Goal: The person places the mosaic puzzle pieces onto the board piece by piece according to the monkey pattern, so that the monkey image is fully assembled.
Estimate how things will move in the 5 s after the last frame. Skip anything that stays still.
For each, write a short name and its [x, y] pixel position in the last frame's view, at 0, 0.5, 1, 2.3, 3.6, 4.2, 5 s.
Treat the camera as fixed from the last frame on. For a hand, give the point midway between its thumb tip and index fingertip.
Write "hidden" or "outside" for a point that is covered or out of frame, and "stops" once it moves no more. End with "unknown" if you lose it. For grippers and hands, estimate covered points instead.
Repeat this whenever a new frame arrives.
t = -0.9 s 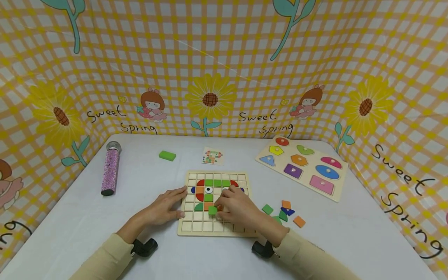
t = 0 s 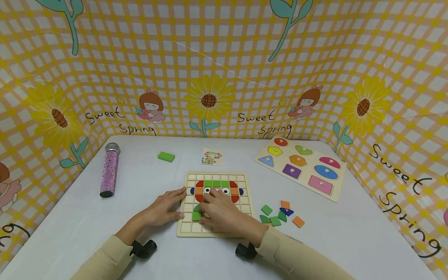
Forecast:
green square tile: [267, 210] [267, 210] [267, 210] [266, 210] [240, 216] [212, 218] [207, 217]
right hand: [212, 215] [212, 215] [223, 212] [278, 208] [254, 214] [227, 216] [221, 215]

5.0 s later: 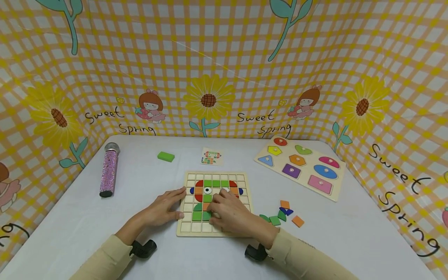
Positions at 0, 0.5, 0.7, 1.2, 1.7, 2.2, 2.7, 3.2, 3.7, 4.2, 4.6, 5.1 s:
orange square tile: [285, 204] [285, 204] [285, 204] [285, 203] [284, 203] [285, 201] [272, 200] [238, 214] [219, 217] stops
right hand: [221, 215] [232, 210] [248, 206] [288, 201] [295, 201] [294, 200] [282, 201] [250, 213] [232, 216] [229, 215] [230, 216] [257, 213]

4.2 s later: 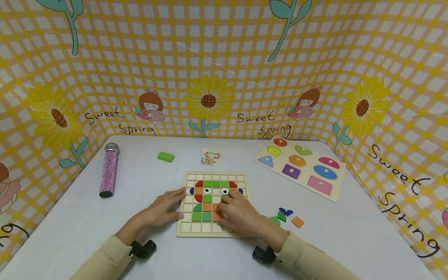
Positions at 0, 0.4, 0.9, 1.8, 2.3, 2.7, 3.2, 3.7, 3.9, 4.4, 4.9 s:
green quarter-circle tile: [264, 219] [264, 219] [264, 219] [264, 219] [264, 219] [264, 219] [262, 217] [260, 215] [260, 216] [260, 214] [236, 213]
right hand: [229, 216] [230, 216] [257, 214] [279, 231] [280, 232] [280, 231] [278, 226] [273, 216] [271, 216] [270, 214] [246, 213]

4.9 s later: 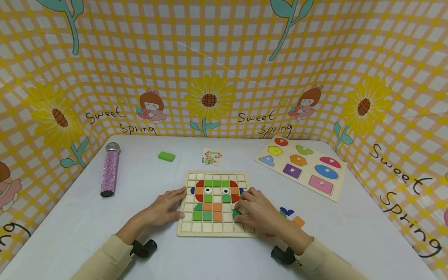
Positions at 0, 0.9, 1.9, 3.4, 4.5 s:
green quarter-circle tile: [237, 213] [227, 216] stops
orange square tile: [270, 235] hidden [270, 231] [226, 220] [196, 225]
right hand: [247, 213] [238, 216] [277, 230] [239, 220] [210, 225]

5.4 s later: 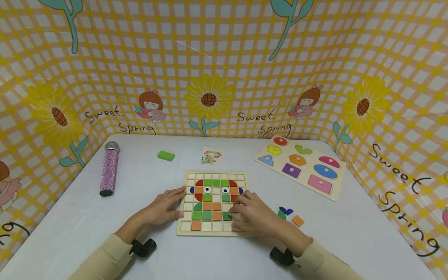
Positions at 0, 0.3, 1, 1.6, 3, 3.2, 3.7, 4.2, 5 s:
green square tile: hidden hidden [274, 219] [272, 220] [208, 225] stops
right hand: [242, 218] [264, 217] [283, 220] [282, 218] [219, 223] [218, 224] [217, 225] [244, 217] [305, 221]

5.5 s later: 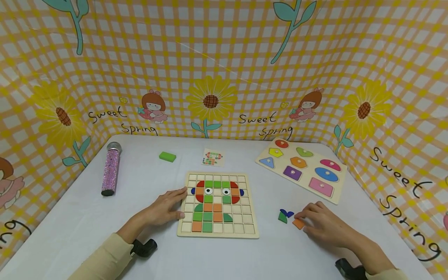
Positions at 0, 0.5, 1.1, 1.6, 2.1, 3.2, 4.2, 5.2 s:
orange square tile: [298, 224] [296, 223] [259, 224] [228, 227] [217, 227] stops
right hand: [309, 222] [306, 222] [272, 224] [242, 226] [233, 226] [253, 219] [294, 219] [293, 224]

